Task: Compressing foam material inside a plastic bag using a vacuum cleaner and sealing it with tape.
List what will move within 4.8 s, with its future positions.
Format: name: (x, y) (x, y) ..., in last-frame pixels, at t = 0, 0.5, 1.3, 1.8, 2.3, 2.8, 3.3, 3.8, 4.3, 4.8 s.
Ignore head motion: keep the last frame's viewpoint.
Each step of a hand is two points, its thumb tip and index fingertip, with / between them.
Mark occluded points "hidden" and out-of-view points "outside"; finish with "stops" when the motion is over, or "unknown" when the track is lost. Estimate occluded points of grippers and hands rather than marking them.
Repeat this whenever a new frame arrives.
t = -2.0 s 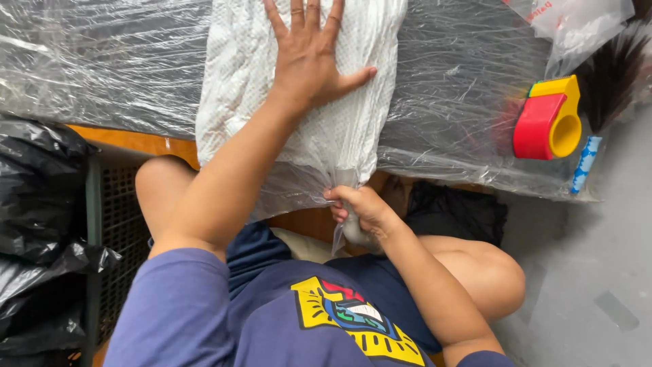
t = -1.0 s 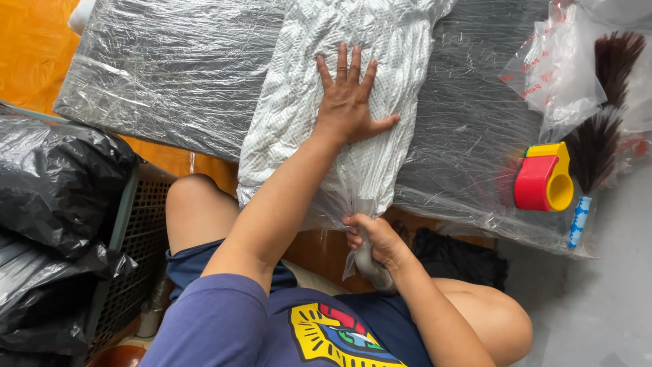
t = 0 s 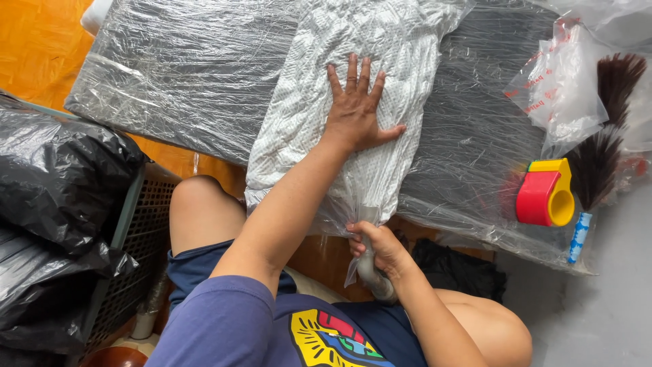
white foam in clear plastic bag: (351, 104) (352, 104) (350, 109) (345, 117) (344, 109) (353, 104) (355, 105) (347, 95) (354, 100) (346, 111)
left hand: (404, 127)/(380, 69) (404, 127)/(380, 70) (402, 123)/(380, 68) (398, 112)/(384, 64) (408, 121)/(381, 68) (415, 94)/(383, 59) (425, 78)/(401, 27) (424, 63)/(427, 23) unknown

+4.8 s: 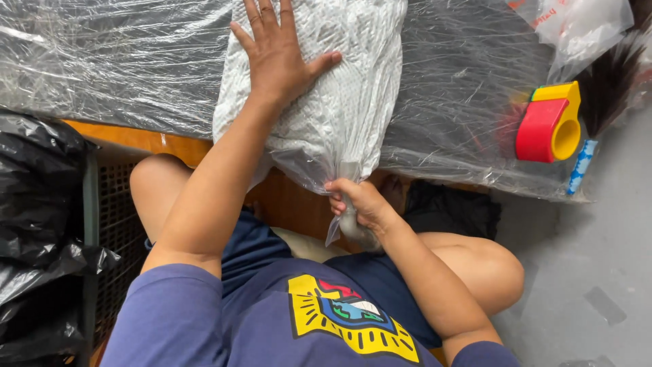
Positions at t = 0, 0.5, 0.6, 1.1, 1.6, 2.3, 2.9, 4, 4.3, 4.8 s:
white foam in clear plastic bag: (314, 56) (312, 58) (312, 58) (328, 43) (328, 45) (325, 23) (323, 16) (319, 10) (320, 33) (312, 50)
grey vacuum hose nozzle: (348, 216) (345, 212) (344, 215) (346, 222) (345, 225) (344, 209) (342, 210) (348, 200) (353, 207) (345, 210)
left hand: (344, 57)/outside (359, 96)/(303, 32) (359, 97)/(303, 33) (292, 98)/(227, 81) (284, 83)/(234, 65) outside outside outside (391, 80)/outside (383, 88)/(348, 14)
right hand: (332, 186)/(332, 189) (330, 182)/(328, 184) (329, 182)/(329, 185) (325, 188)/(330, 188) (322, 188)/(327, 191) (327, 179)/(325, 181) (324, 187)/(321, 188) (327, 172)/(331, 178) (331, 178)/(331, 181) (329, 177)/(325, 180)

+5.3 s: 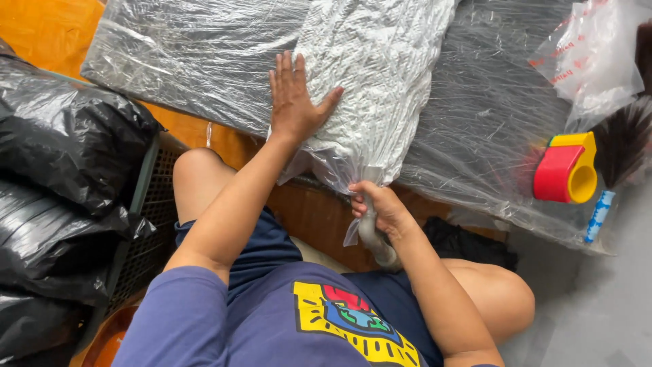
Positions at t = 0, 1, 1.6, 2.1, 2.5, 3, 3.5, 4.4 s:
white foam in clear plastic bag: (372, 63) (361, 65) (356, 78) (354, 81) (358, 73) (365, 58) (364, 49) (366, 46)
left hand: (342, 92)/(297, 52) (355, 67)/(306, 35) (404, 120)/(371, 60) (403, 120)/(371, 58) (403, 123)/(373, 60) stops

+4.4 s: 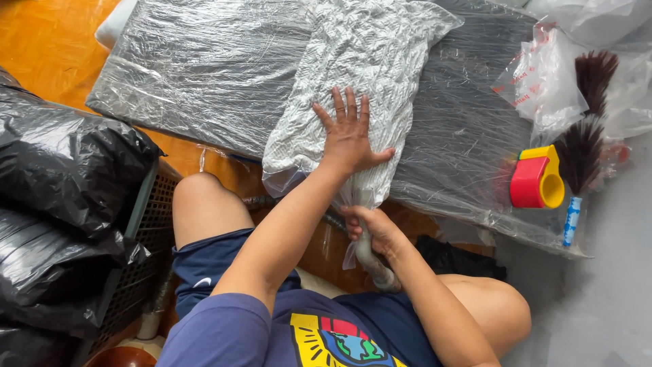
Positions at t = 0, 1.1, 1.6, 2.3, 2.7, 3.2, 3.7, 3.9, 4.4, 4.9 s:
white foam in clear plastic bag: (357, 87) (353, 108) (351, 111) (352, 108) (351, 107) (351, 108) (351, 107) (350, 111) stops
left hand: (392, 155)/(363, 101) (394, 151)/(362, 98) (393, 148)/(362, 96) (394, 148)/(364, 95) (394, 148)/(364, 95) (394, 148)/(364, 95) (394, 148)/(363, 95) (391, 141)/(361, 94) (351, 236)/(348, 233) (358, 224)/(362, 233)
right hand: (344, 212)/(352, 215) (349, 210)/(356, 218) (350, 209)/(356, 217) (350, 209)/(354, 216) (349, 209)/(357, 218) (349, 209)/(355, 217) (349, 208)/(356, 216) (350, 209)/(354, 214) (350, 200)/(361, 214) (351, 194)/(359, 215)

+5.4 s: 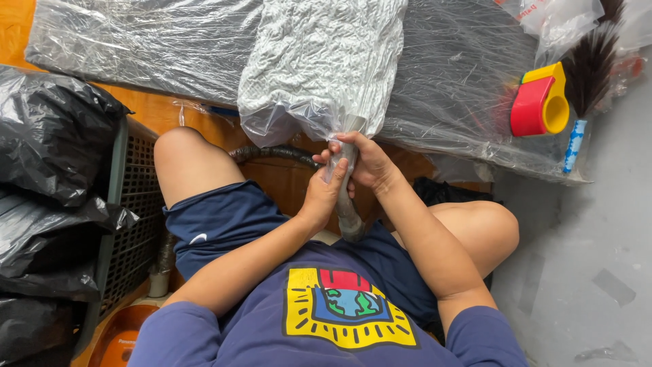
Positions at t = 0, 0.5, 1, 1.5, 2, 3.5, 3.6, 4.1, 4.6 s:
white foam in clear plastic bag: (328, 36) (330, 30) (331, 29) (328, 25) (321, 29) (320, 37) (325, 37) (344, 46) (349, 31)
grey vacuum hose nozzle: (341, 181) (341, 181) (339, 179) (336, 177) (334, 180) (348, 205) (348, 216) (243, 172) (336, 157)
left hand: (345, 157)/(346, 174) (336, 179)/(346, 170) (329, 184)/(344, 172) (352, 202)/(345, 185) (351, 206)/(343, 190) (349, 251)/(340, 231) (346, 251)/(338, 231) (270, 169)/(260, 165) (335, 142)/(322, 141)
right hand: (341, 130)/(338, 146) (338, 128)/(345, 144) (339, 125)/(345, 138) (340, 110)/(340, 124) (343, 95)/(337, 119) (357, 83)/(377, 108) (364, 82)/(382, 106) (386, 136)/(391, 136) (398, 123)/(402, 131)

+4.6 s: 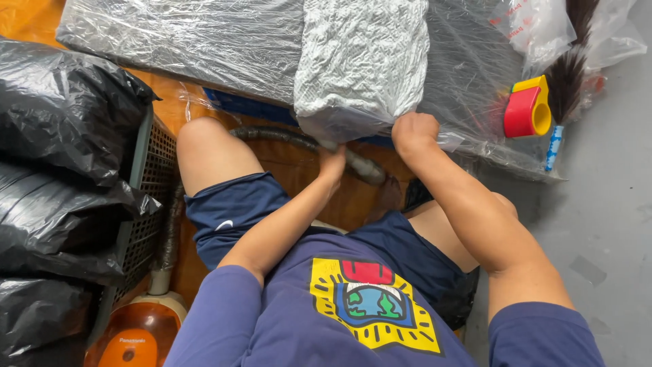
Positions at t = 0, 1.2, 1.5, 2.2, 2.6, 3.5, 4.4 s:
white foam in clear plastic bag: (365, 36) (359, 32) (353, 67) (348, 53) (350, 31) (364, 6) (410, 22)
grey vacuum hose nozzle: (346, 156) (381, 147) (381, 147) (381, 147) (381, 147) hidden hidden
left hand: (347, 141)/(331, 140) (207, 234)/(210, 234) outside outside outside (328, 24)/(318, 33) (412, 105)/(415, 76)
right hand: (408, 125)/(411, 133) (404, 126)/(412, 126) (407, 133)/(418, 129) (406, 120)/(415, 117) (406, 118)/(412, 115) (398, 123)/(399, 128) (346, 117)/(347, 125)

